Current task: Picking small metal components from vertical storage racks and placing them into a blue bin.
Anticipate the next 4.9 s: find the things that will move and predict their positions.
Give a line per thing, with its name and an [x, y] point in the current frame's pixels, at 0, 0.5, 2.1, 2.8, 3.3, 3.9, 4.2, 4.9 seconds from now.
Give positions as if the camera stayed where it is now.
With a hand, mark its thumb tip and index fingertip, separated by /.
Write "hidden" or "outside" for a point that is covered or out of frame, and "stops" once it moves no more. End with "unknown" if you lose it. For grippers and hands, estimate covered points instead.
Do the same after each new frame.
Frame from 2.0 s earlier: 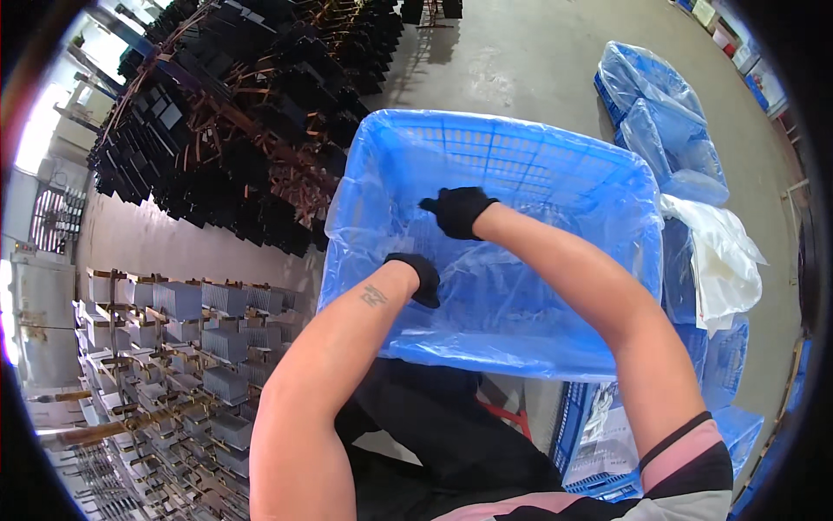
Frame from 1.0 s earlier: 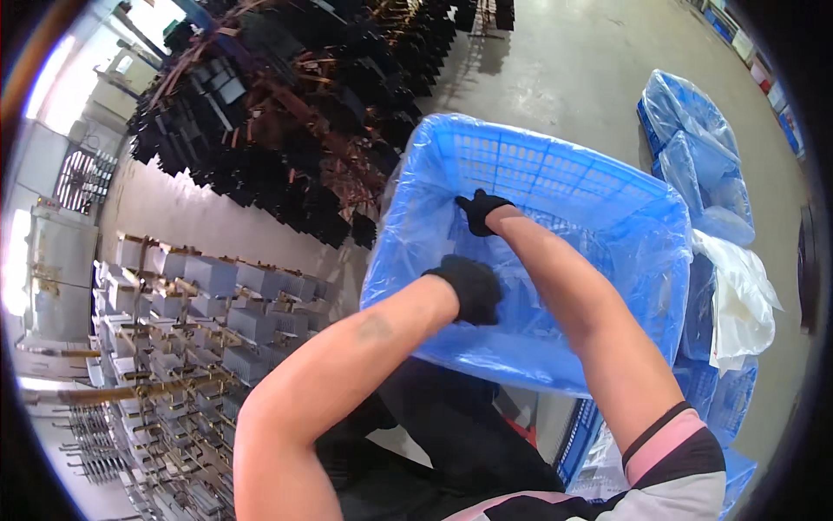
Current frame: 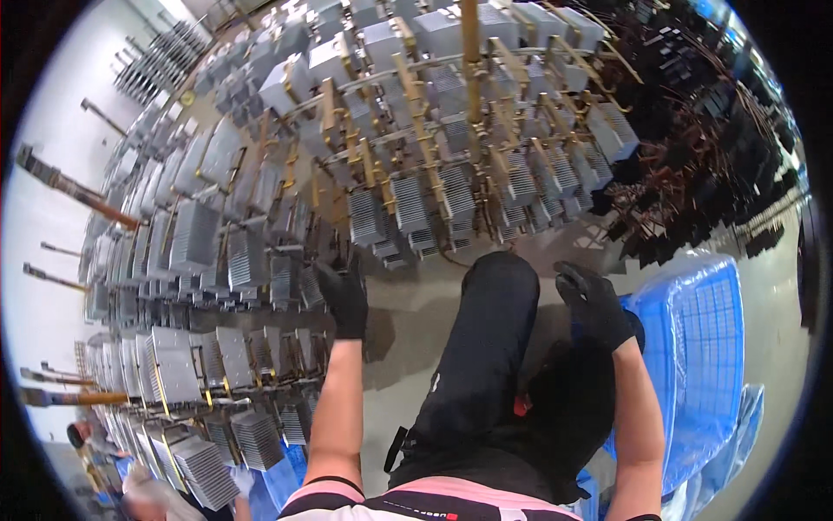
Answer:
left hand: [355, 256]/[344, 243] [374, 222]/[374, 211] [391, 220]/[389, 207] [355, 221]/[358, 214] [358, 231]/[358, 222] [355, 229]/[355, 219] [362, 234]/[364, 221] [371, 229]/[373, 225]
right hand: [565, 284]/[563, 266] [585, 266]/[580, 257] [575, 280]/[573, 269] [546, 286]/[545, 273] [548, 293]/[549, 277] [444, 263]/[427, 229] [368, 265]/[355, 229] [375, 239]/[375, 205]

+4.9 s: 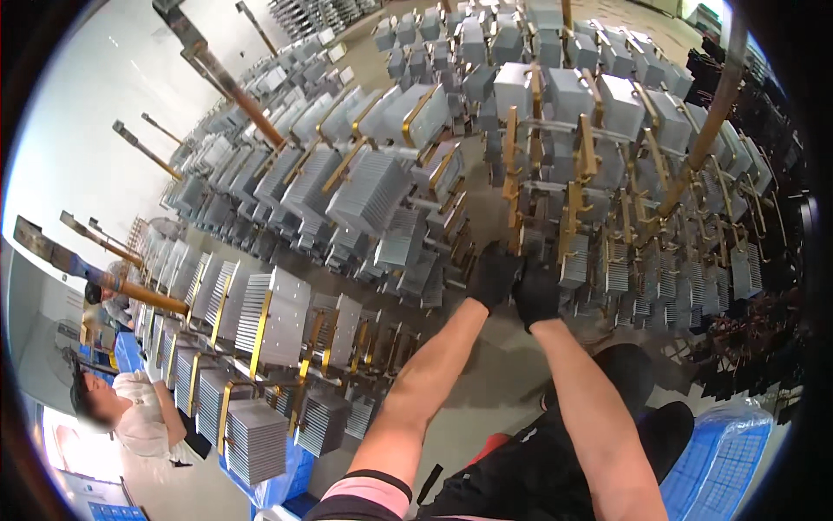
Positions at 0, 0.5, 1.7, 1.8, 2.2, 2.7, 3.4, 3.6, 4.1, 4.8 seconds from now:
silver finned heat sink: [527, 251] [554, 252] [745, 457] [728, 455] [712, 439] [711, 441] hidden hidden hidden [728, 449]
silver finned heat sink: [574, 260] [574, 260] [574, 260] [574, 260] [574, 260] [574, 260] [574, 260] [574, 260] [567, 256] [679, 373]
left hand: [519, 262]/[520, 257] [507, 277]/[513, 258] [660, 379]/[663, 338] [633, 370]/[636, 336] [630, 370]/[630, 345] [624, 374]/[624, 353] [545, 276]/[552, 257] [547, 253]/[548, 243] [547, 264]/[549, 254] [630, 374]/[631, 354]
right hand: [517, 272]/[534, 241] [531, 268]/[564, 238] unknown

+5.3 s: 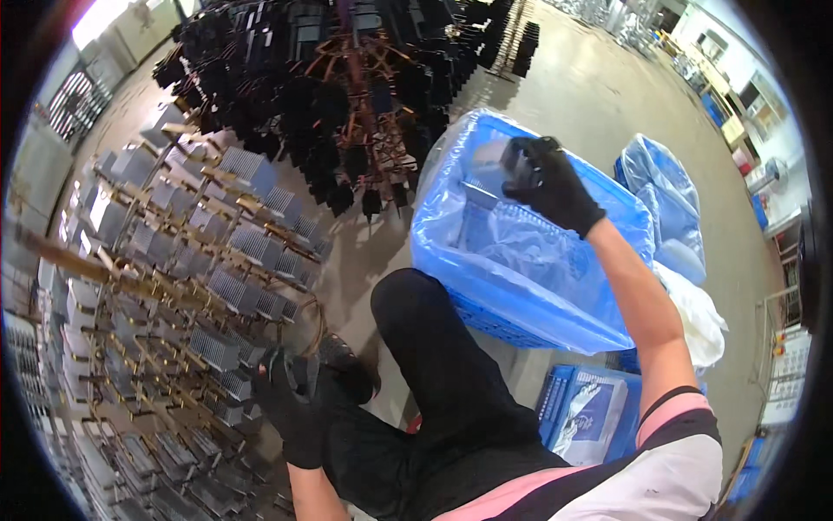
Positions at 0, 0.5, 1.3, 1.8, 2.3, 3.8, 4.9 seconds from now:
silver finned heat sink: [500, 164] [473, 198] [481, 203] stops
silver finned heat sink: hidden hidden hidden [220, 382] [224, 375] [244, 356] [466, 218]
left hand: [308, 364]/[281, 351] [314, 359]/[294, 345] [244, 418]/[233, 415] [225, 357]/[221, 361] [220, 350]/[222, 358] [283, 375]/[245, 361] [285, 376]/[262, 367]
right hand: [509, 190]/[513, 146] [472, 219]/[467, 192] [500, 177]/[496, 150] [328, 352]/[305, 333] [334, 329]/[322, 313] [307, 387]/[288, 314] [465, 226]/[455, 213]

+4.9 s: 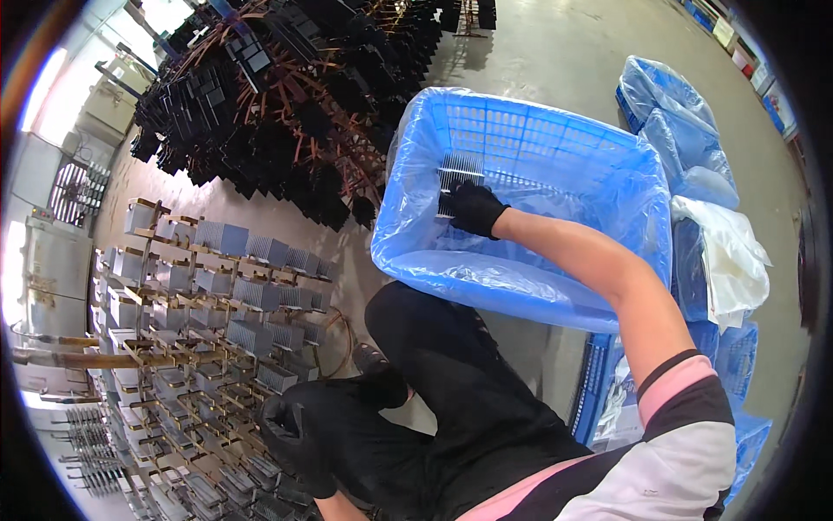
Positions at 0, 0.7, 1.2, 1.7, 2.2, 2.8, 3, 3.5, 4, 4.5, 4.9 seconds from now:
silver finned heat sink: [247, 381] [247, 381] [247, 381] [256, 323] [281, 334] [466, 223] [447, 228] [444, 227] hidden hidden hidden
left hand: [298, 406]/[279, 401] [275, 416]/[260, 405] [273, 327]/[265, 330] [277, 331]/[273, 328] [310, 368]/[273, 349] [284, 388]/[274, 382] [286, 397]/[279, 391] [290, 389]/[278, 381] [275, 375]/[262, 364] [272, 285]/[273, 303] [284, 279]/[273, 296]
right hand: [455, 213]/[441, 202] [450, 178]/[432, 160] [324, 364]/[297, 354] [346, 364]/[331, 345] [315, 371]/[309, 311] [482, 230]/[466, 207] [454, 232]/[445, 220] [451, 235]/[436, 222] [417, 234]/[395, 215] [383, 280]/[363, 261] [390, 272]/[368, 255]

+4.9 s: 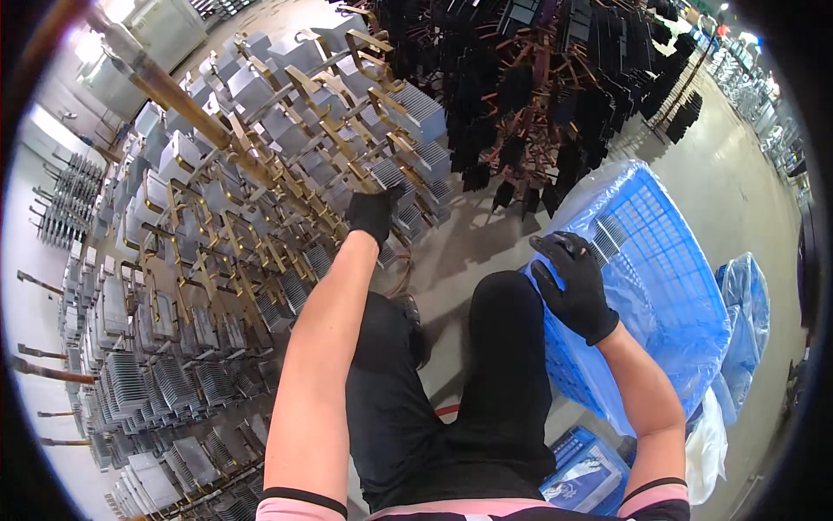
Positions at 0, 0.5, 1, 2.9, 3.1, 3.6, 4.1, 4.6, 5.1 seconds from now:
silver finned heat sink: [389, 178] [375, 179] [453, 210] [554, 275] [556, 276] [565, 281] stops
silver finned heat sink: [418, 112] [418, 112] [418, 112] [418, 112] [418, 112] [418, 112] [418, 112] [418, 112] [388, 114]
left hand: [401, 192]/[373, 197] [391, 185]/[352, 196] [410, 210]/[431, 211] [558, 379]/[580, 363] [558, 376]/[579, 361] [462, 336]/[464, 306] [403, 324]/[390, 298] [324, 292]/[320, 286] [393, 122]/[392, 118]
right hand: [542, 268]/[539, 242] [530, 269]/[526, 240] [555, 287]/[568, 243] [539, 289]/[537, 273] [539, 291]/[540, 270] [567, 276]/[577, 256] [600, 260]/[611, 242] [495, 222]/[500, 162] [405, 141]/[412, 98]

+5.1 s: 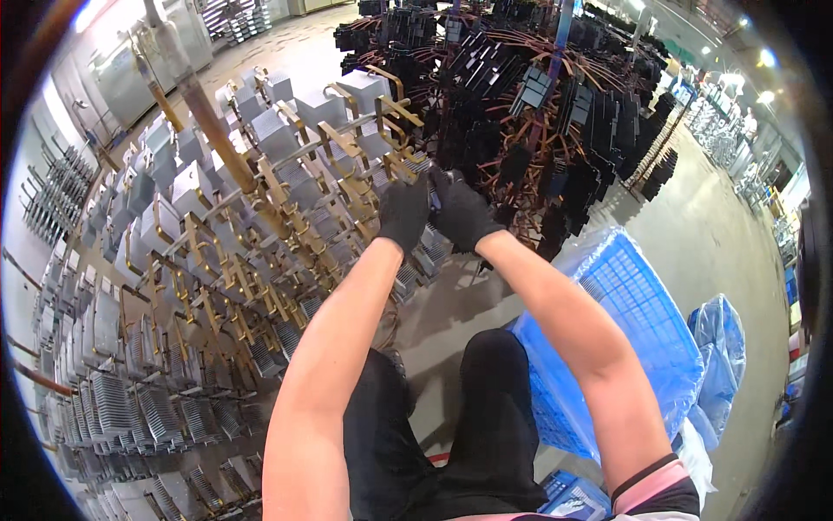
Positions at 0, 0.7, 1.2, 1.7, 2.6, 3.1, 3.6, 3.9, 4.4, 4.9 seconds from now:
silver finned heat sink: [419, 177] [449, 183] [557, 202] [613, 329] [609, 326] hidden hidden hidden [611, 320] [611, 320]
silver finned heat sink: [435, 238] [435, 238] [435, 238] [435, 238] [435, 238] [435, 238] [431, 226] [421, 216] [445, 222] [586, 216]
left hand: [425, 186]/[424, 182] [436, 183]/[429, 184] [448, 284]/[446, 273] [429, 340]/[419, 327] [431, 340]/[426, 321] [298, 367]/[295, 370] [345, 338]/[345, 329] [427, 239]/[423, 240] [439, 227]/[436, 229] [449, 267]/[445, 260]
right hand: [435, 206]/[445, 167] [448, 198]/[457, 169] [570, 229]/[581, 194] [617, 344]/[628, 321] [616, 330]/[617, 313] [512, 292]/[501, 264] [443, 249]/[448, 216] [434, 239]/[437, 209] [444, 230]/[446, 208] [585, 241]/[596, 203]

